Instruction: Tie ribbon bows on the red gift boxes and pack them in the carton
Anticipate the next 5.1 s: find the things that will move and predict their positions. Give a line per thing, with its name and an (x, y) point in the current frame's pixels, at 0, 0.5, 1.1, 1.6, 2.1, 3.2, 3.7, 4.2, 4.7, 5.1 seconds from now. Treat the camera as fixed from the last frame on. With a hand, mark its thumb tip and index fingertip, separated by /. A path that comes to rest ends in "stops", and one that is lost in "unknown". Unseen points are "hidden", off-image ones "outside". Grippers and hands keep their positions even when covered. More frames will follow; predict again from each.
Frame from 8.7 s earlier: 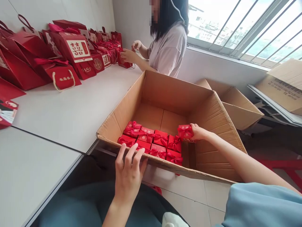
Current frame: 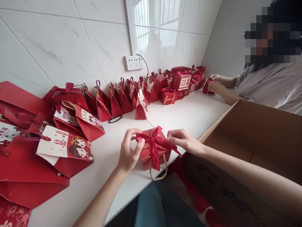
left hand: (142, 137)/(142, 135) (140, 135)/(139, 140) (140, 135)/(137, 144) (140, 137)/(137, 147) (145, 141)/(150, 132) (147, 144)/(159, 142) (146, 144)/(159, 143) (146, 144)/(157, 139) (148, 139)/(144, 147) (144, 138)/(140, 149)
right hand: (165, 136)/(173, 143) (159, 132)/(165, 136) (164, 134)/(170, 139) (168, 135)/(173, 139) (163, 165)/(175, 172) (172, 140)/(186, 149) (175, 163)/(190, 169) (153, 123)/(169, 131) (164, 137)/(170, 141) (167, 138)/(173, 141)

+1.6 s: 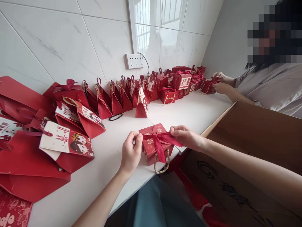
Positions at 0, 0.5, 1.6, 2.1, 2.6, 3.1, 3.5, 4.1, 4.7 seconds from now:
left hand: (141, 134)/(138, 144) (146, 138)/(151, 129) (148, 141)/(160, 139) (147, 141)/(159, 140) (147, 141)/(158, 136) (149, 136)/(145, 144) (145, 135)/(141, 145) (146, 136)/(141, 147) (147, 137)/(142, 147)
right hand: (169, 132)/(173, 136) (163, 161)/(176, 168) (172, 137)/(186, 146) (175, 159)/(190, 165) (154, 120)/(169, 128) (165, 134)/(171, 138) (168, 135)/(173, 138) (169, 133)/(170, 131) (165, 170)/(153, 162)

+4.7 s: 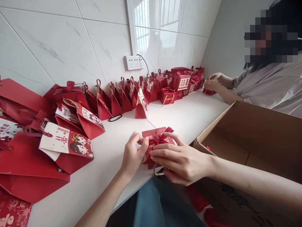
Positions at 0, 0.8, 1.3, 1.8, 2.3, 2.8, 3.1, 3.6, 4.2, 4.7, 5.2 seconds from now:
red gift box with ribbon bow and gold rope handle: (157, 146) (158, 148) (159, 148) (158, 148) (159, 148) (159, 148) (159, 149) (158, 149) (159, 149) (159, 150) (167, 148)
left hand: (146, 137)/(141, 147) (147, 136)/(141, 147) (147, 136)/(142, 146) (147, 136)/(142, 146) (147, 136)/(143, 146) (147, 136)/(142, 146) (147, 136)/(142, 147) (147, 136)/(141, 147) (146, 136)/(141, 146) (147, 140)/(142, 146) (156, 156)/(154, 161)
right hand: (164, 169)/(152, 162) (173, 146)/(177, 150) (183, 160)/(185, 168) (171, 158)/(166, 150) (176, 169)/(173, 158) (187, 157)/(202, 162) (175, 144)/(189, 151) (183, 159)/(190, 158) (180, 166)/(182, 166) (179, 155)/(166, 121) (172, 163)/(171, 120)

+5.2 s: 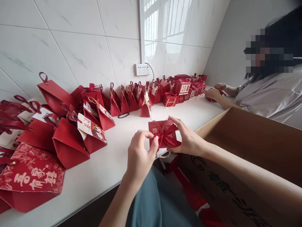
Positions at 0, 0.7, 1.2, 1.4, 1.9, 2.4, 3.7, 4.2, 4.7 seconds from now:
red gift box with ribbon bow and gold rope handle: (164, 135) (173, 144) (177, 139) (178, 139) (177, 138) (176, 138) hidden (200, 144) (209, 139)
left hand: (155, 138)/(154, 141) (180, 170)/(187, 173) (171, 155)/(174, 155) (192, 165)/(199, 166) (192, 164)/(199, 165) (187, 163)/(194, 165) (160, 139)/(158, 135) (194, 159)/(201, 158) unknown
right hand: (168, 148)/(168, 116) (175, 164)/(190, 119) (177, 160)/(191, 118) (179, 159)/(194, 116) (179, 157)/(195, 117) (179, 160)/(196, 118) unknown

